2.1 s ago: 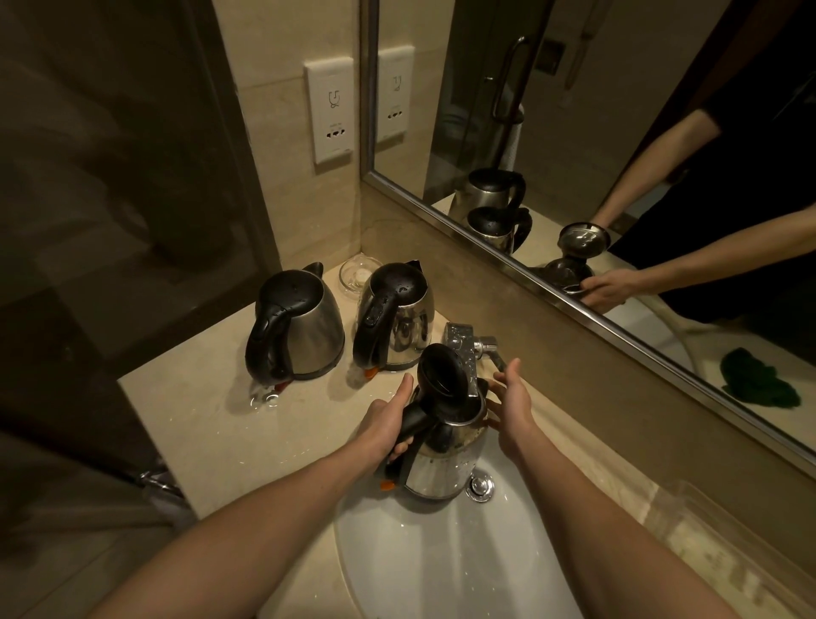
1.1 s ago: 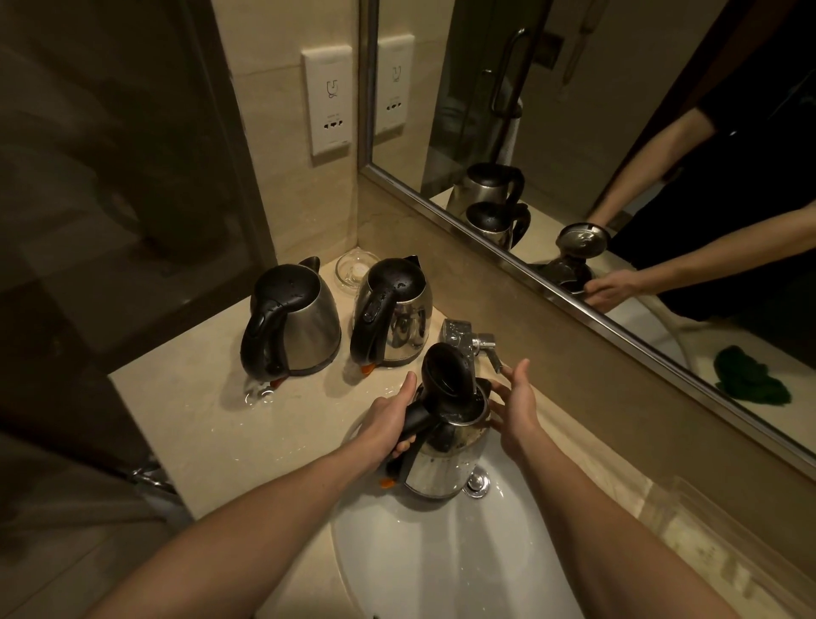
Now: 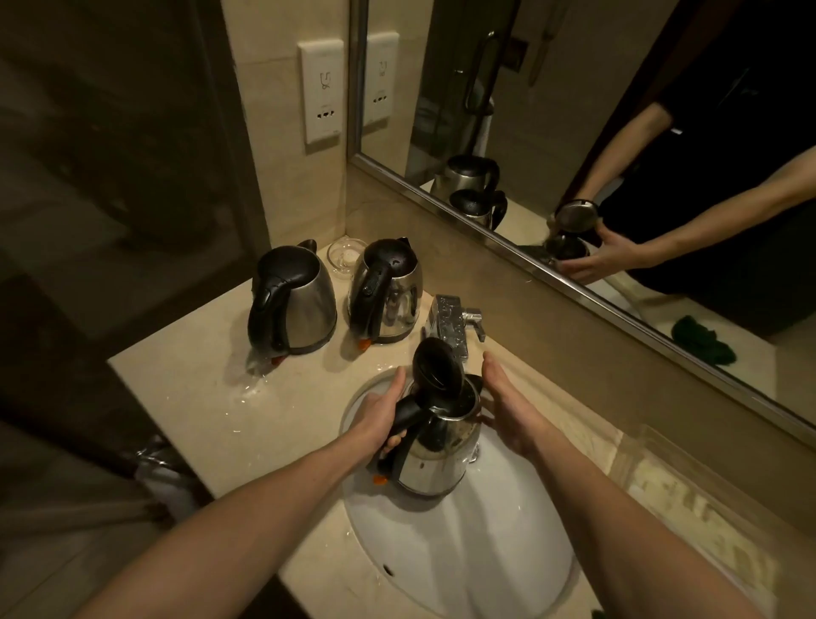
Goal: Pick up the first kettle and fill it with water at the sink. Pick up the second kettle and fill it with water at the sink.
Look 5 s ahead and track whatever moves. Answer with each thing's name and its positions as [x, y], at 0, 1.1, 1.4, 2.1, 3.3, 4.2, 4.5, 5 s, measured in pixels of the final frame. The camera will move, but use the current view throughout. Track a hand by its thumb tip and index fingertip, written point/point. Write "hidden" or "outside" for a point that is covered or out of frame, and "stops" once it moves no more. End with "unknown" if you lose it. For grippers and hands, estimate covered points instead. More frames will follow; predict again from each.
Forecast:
polished steel kettle with black handle: [435, 437] [388, 410] [360, 404] [227, 399] [185, 327] [173, 334] stops
left hand: [407, 363]/[415, 399] [337, 346]/[345, 407] [295, 347]/[307, 405] [122, 353]/[151, 407] [89, 288]/[118, 340] [233, 279]/[256, 300] [249, 271]/[266, 297] [278, 274]/[288, 309]
right hand: [480, 355]/[480, 353] [405, 370]/[434, 326] [375, 366]/[394, 317] [264, 286]/[250, 302] [196, 236]/[208, 247] [337, 280]/[334, 285] [328, 283]/[332, 293] [327, 286]/[335, 295]

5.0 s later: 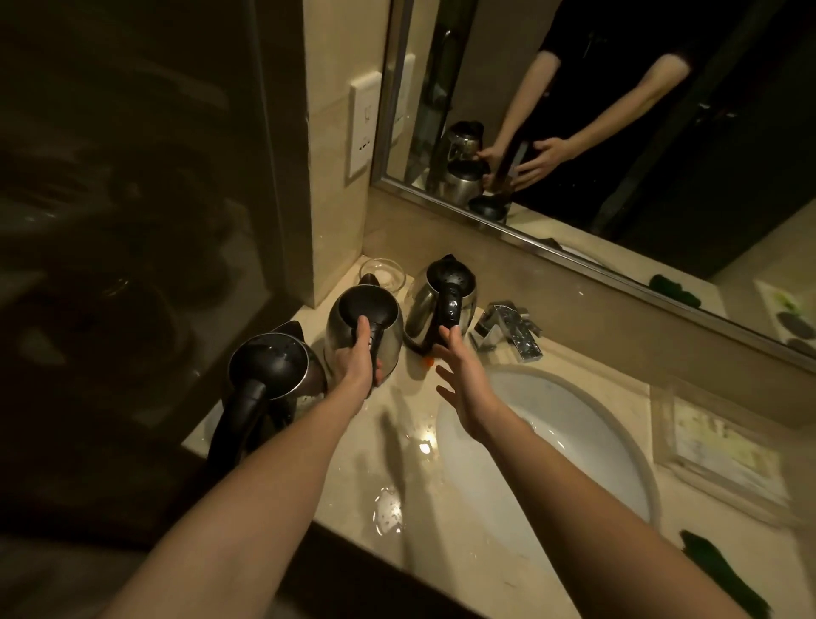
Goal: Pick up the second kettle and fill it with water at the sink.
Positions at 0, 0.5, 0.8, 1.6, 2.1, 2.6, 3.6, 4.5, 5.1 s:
brushed steel kettle with black handle: [365, 332] [386, 371] [415, 409] [524, 431] [523, 436] [520, 414] [521, 399] [528, 396] [528, 393]
left hand: [365, 318]/[376, 349] [377, 358]/[394, 401] [407, 392]/[419, 434] [515, 400]/[525, 437] [499, 393]/[513, 437] [495, 374]/[510, 413] [494, 361]/[508, 398] [503, 356]/[513, 399] [499, 353]/[512, 400]
right hand: [455, 327]/[439, 330] [489, 341]/[476, 344] [513, 351]/[496, 354] [617, 365]/[591, 367] [610, 349]/[583, 355] [589, 322]/[561, 330] [569, 310]/[543, 316] [550, 324]/[523, 330] [554, 321]/[523, 328]

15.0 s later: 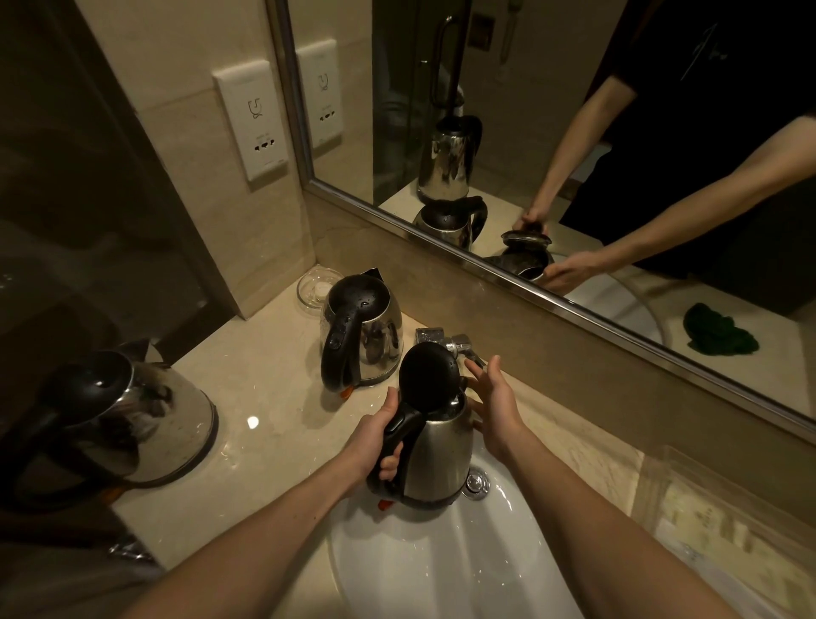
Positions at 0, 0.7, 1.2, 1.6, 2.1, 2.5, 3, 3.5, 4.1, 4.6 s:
right hand: [495, 354]/[461, 361] [496, 354]/[462, 360] [495, 354]/[461, 361] [497, 355]/[462, 360] [497, 353]/[465, 359] [498, 353]/[468, 355] [496, 352]/[472, 360] [494, 352]/[473, 361] [495, 352]/[474, 363] [499, 352]/[479, 362]

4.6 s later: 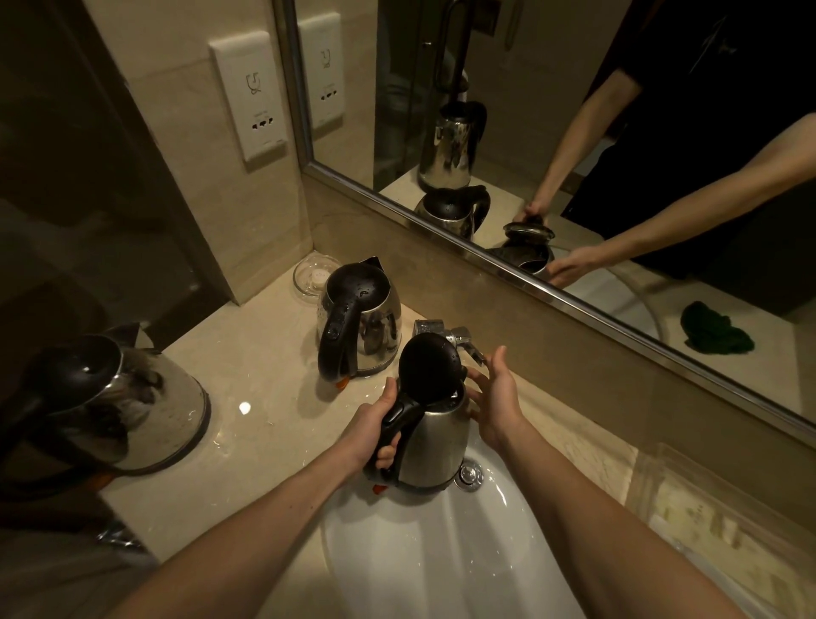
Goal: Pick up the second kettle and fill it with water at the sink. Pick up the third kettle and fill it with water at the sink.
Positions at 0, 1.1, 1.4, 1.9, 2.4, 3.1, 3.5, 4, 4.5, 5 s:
brushed steel kettle with black handle: [426, 431] [428, 433] [421, 448] [419, 499] [396, 525] [240, 497] [176, 482] [165, 435] [212, 400] [216, 405]
left hand: [394, 380]/[396, 440] [395, 382]/[397, 444] [393, 396]/[392, 450] [385, 443]/[390, 511] [355, 466]/[359, 534] [148, 469]/[178, 554] [70, 460]/[119, 528] [110, 415]/[154, 469] [163, 388]/[197, 435] [167, 400]/[208, 452]
right hand: [500, 345]/[479, 355] [498, 351]/[470, 363] [493, 366]/[464, 380] [500, 397]/[473, 401] [455, 404]/[448, 396] [271, 413]/[304, 355] [220, 387]/[229, 340] [226, 308]/[222, 315] [258, 298]/[245, 309] [264, 307]/[255, 312]

